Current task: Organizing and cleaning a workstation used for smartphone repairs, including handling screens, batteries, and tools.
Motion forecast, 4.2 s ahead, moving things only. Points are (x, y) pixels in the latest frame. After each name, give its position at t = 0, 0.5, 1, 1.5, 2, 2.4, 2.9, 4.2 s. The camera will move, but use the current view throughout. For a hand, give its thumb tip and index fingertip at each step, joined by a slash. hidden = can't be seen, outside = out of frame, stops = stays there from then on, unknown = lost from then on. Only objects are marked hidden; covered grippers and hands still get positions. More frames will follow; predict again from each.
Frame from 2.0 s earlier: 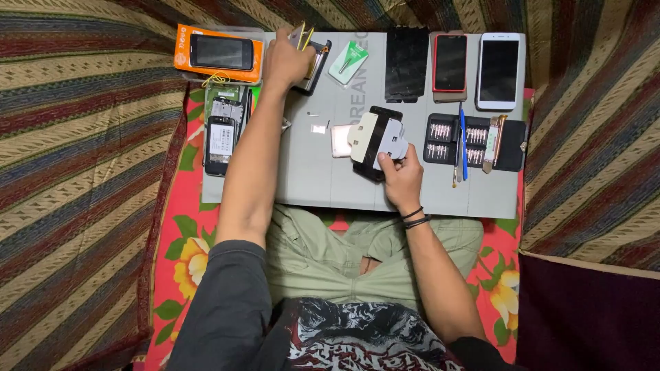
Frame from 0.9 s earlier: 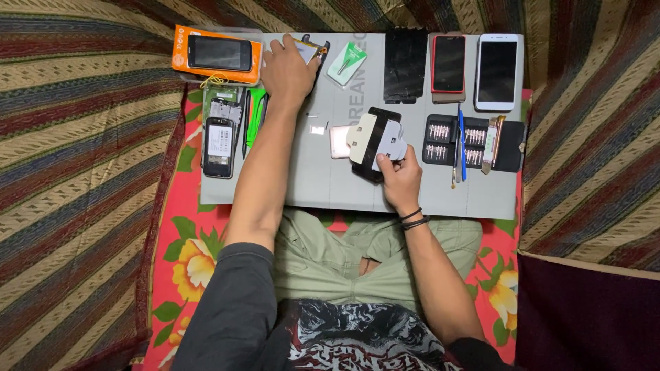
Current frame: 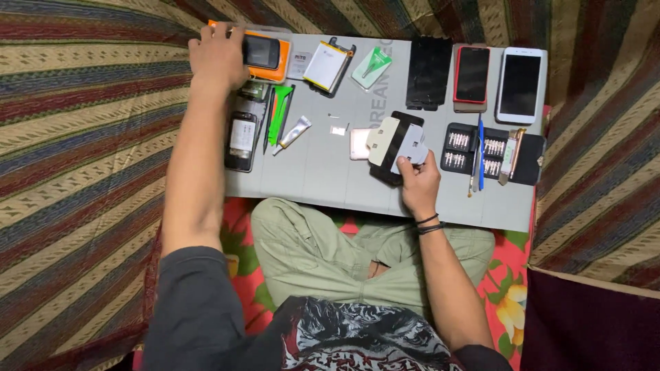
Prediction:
black phone with white clamps: (396, 146) (406, 141) (407, 95) (408, 98) (405, 101) (400, 104) stops
clear plastic container: (254, 62) (249, 58) (247, 55) (251, 56) (226, 50) (233, 63) (370, 173) (378, 184)
orange screen protector package: (249, 55) (248, 49) (246, 44) (250, 46) (224, 35) (230, 49) (368, 161) (377, 170)
cracked phone screen with green backing: (256, 52) (248, 47) (248, 43) (252, 44) (228, 32) (232, 45) (376, 162) (382, 171)
yellow rubber band: (242, 76) (243, 74) (243, 72) (247, 73) (224, 61) (228, 76) (364, 191) (375, 199)
left hand: (236, 64)/(238, 27) (229, 53)/(203, 26) (214, 58)/(217, 50) (217, 59)/(230, 65) (185, 55)/(198, 54) (186, 69)/(194, 63) (330, 176)/(327, 157) (358, 177)/(370, 153)
right hand: (402, 161)/(408, 155) (417, 152)/(417, 144) (422, 103)/(434, 88) (418, 108)/(437, 93) (421, 108)/(445, 90) (397, 120)/(408, 100) (415, 179)/(416, 159) (392, 198)/(390, 155)

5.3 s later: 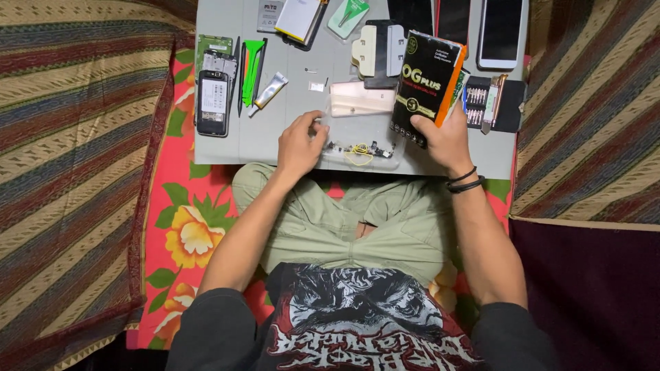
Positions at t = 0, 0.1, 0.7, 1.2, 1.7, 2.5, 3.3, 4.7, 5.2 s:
orange screen protector package: (451, 87) (450, 86) (438, 86) (435, 89) stops
black OG Plus package: (424, 88) (423, 87) (413, 87) (410, 89) stops
cracked phone screen with green backing: (459, 91) (458, 90) (447, 90) (443, 92) stops
yellow rubber band: (359, 155) (359, 155) (359, 155) (367, 155) (364, 151) (355, 113) hidden hidden hidden
left hand: (325, 130)/(321, 117) (325, 131)/(321, 117) (327, 132)/(322, 117) (363, 165)/(361, 155) (362, 159)/(349, 156) (346, 117)/(347, 111) (354, 148)/(354, 143) (362, 141)/(359, 135) (372, 169)/(380, 154)
right hand: (412, 120)/(430, 98) (411, 120)/(428, 97) (401, 121)/(420, 96) (398, 122)/(418, 96) stops

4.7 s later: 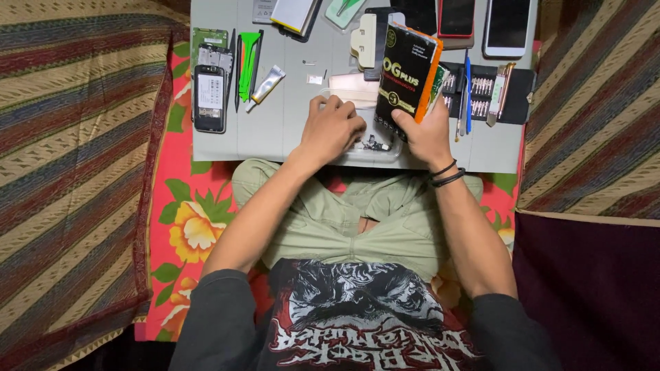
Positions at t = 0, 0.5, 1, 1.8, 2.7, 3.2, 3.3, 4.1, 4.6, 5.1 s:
orange screen protector package: (430, 80) (433, 82) (431, 81) (434, 81) (434, 81) (434, 79) (435, 79) (429, 80) (424, 80) (408, 83)
black OG Plus package: (404, 80) (408, 80) (407, 80) (408, 79) (407, 79) (408, 79) (408, 79) (405, 80) (399, 81) (384, 79)
cracked phone screen with green backing: (438, 86) (440, 86) (438, 85) (442, 84) (443, 83) (444, 83) (444, 82) (438, 83) (432, 84) (419, 87)
left hand: (361, 133)/(357, 128) (372, 163)/(379, 147) (372, 162)/(368, 148) (369, 164)/(370, 143) (371, 165)/(376, 143) (377, 161)/(366, 143) (377, 160)/(367, 143) (335, 120)/(331, 115) (331, 159)/(322, 150) (378, 116)/(348, 68)
right hand: (392, 114)/(413, 87) (393, 114)/(414, 89) (393, 114)/(414, 87) (394, 112)/(414, 88) (394, 113)/(415, 90) (395, 112)/(414, 90) (395, 113)/(414, 90) (391, 113)/(410, 91) (387, 115)/(408, 89) (376, 116)/(398, 89)

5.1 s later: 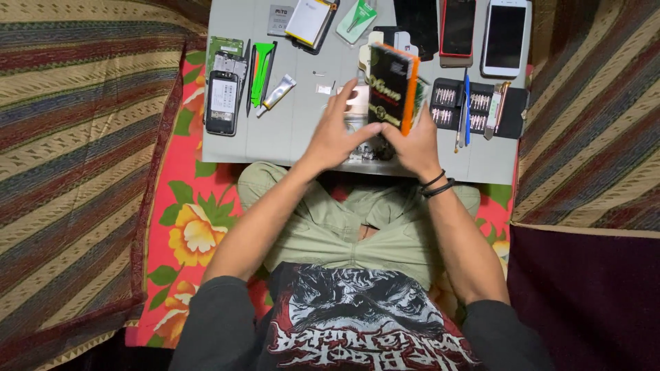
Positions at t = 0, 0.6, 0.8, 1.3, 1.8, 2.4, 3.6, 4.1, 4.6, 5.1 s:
orange screen protector package: (410, 95) (365, 104) (380, 111) (393, 110) (401, 104) (359, 113) (386, 100) (370, 101) (371, 95) (368, 108)
black OG Plus package: (388, 91) (351, 105) (353, 115) (351, 112) (349, 109) (332, 107) (342, 106) (340, 102) (340, 88) hidden
cracked phone screen with green backing: (421, 99) (380, 113) (401, 109) (421, 103) (431, 98) (408, 103) (432, 98) (411, 95) (413, 90) (400, 89)
left hand: (383, 124)/(355, 79) (361, 130)/(359, 101) (344, 133)/(356, 115) (357, 122)/(358, 120) (352, 117)/(357, 115) (360, 126)/(360, 120) (342, 103)/(350, 116) (370, 118)/(366, 119) (371, 110)/(369, 109) (343, 102)/(338, 86)
right hand: (379, 125)/(401, 101) (363, 140)/(376, 98) (378, 136)/(380, 111) (398, 130)/(397, 113) (403, 129)/(408, 103) (410, 99)/(401, 95) (399, 122)/(414, 99) (387, 122)/(402, 92) (384, 119)/(399, 89) (387, 120)/(390, 84)

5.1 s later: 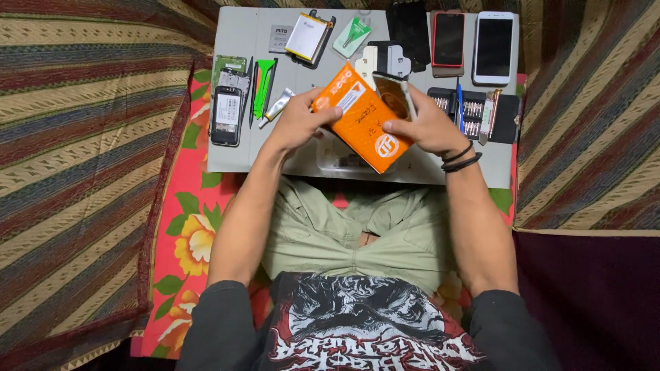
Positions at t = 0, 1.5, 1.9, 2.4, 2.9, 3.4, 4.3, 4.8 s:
orange screen protector package: (363, 117) (349, 142) stops
cracked phone screen with green backing: (394, 99) (357, 144) (364, 145) stops
left hand: (339, 113)/(334, 98) (328, 149)/(311, 143) stops
right hand: (382, 129)/(384, 94) (350, 163)/(354, 121) (397, 147)/(403, 130) (398, 150)/(401, 138) (430, 148)/(428, 140) (411, 172)/(409, 165) (415, 173)/(412, 172) (412, 159)/(410, 158)

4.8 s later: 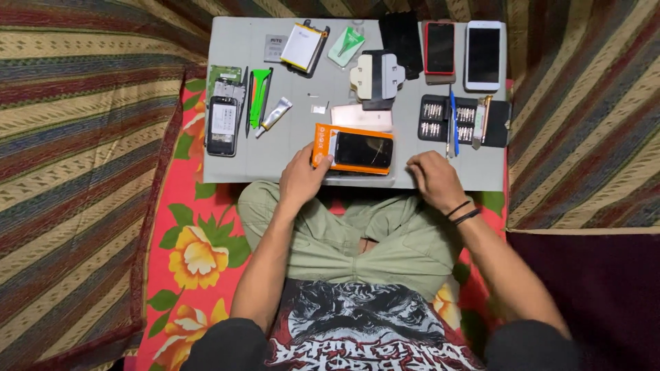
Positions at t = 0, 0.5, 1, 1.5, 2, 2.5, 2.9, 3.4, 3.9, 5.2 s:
clear plastic container: (355, 162) (355, 162) (355, 162) (355, 162) (355, 162) (355, 160) (318, 134) (218, 37) (237, 40) (232, 35)
orange screen protector package: (354, 149) (354, 149) (354, 149) (354, 149) (354, 149) (353, 150) (314, 125) (210, 30) (231, 35) (228, 28)
cracked phone screen with green backing: (364, 150) (364, 150) (364, 150) (364, 150) (364, 150) (363, 151) (327, 127) (226, 35) (244, 38) (242, 31)
left hand: (330, 155)/(313, 145) (331, 159)/(314, 148) (332, 157)/(313, 147) (330, 158)/(313, 148) (330, 157)/(314, 149) (327, 155)/(315, 148) (288, 135)/(275, 125) (180, 33)/(174, 33) (210, 37)/(199, 35) (278, 117)/(268, 108)
right hand: (411, 165)/(409, 163) (399, 169)/(398, 162) (424, 172)/(421, 167) (412, 173)/(414, 171) (392, 172)/(392, 170) (394, 171)/(393, 160) (368, 158)/(367, 142) (395, 155)/(395, 146) (395, 157)/(393, 148) (392, 156)/(390, 148)

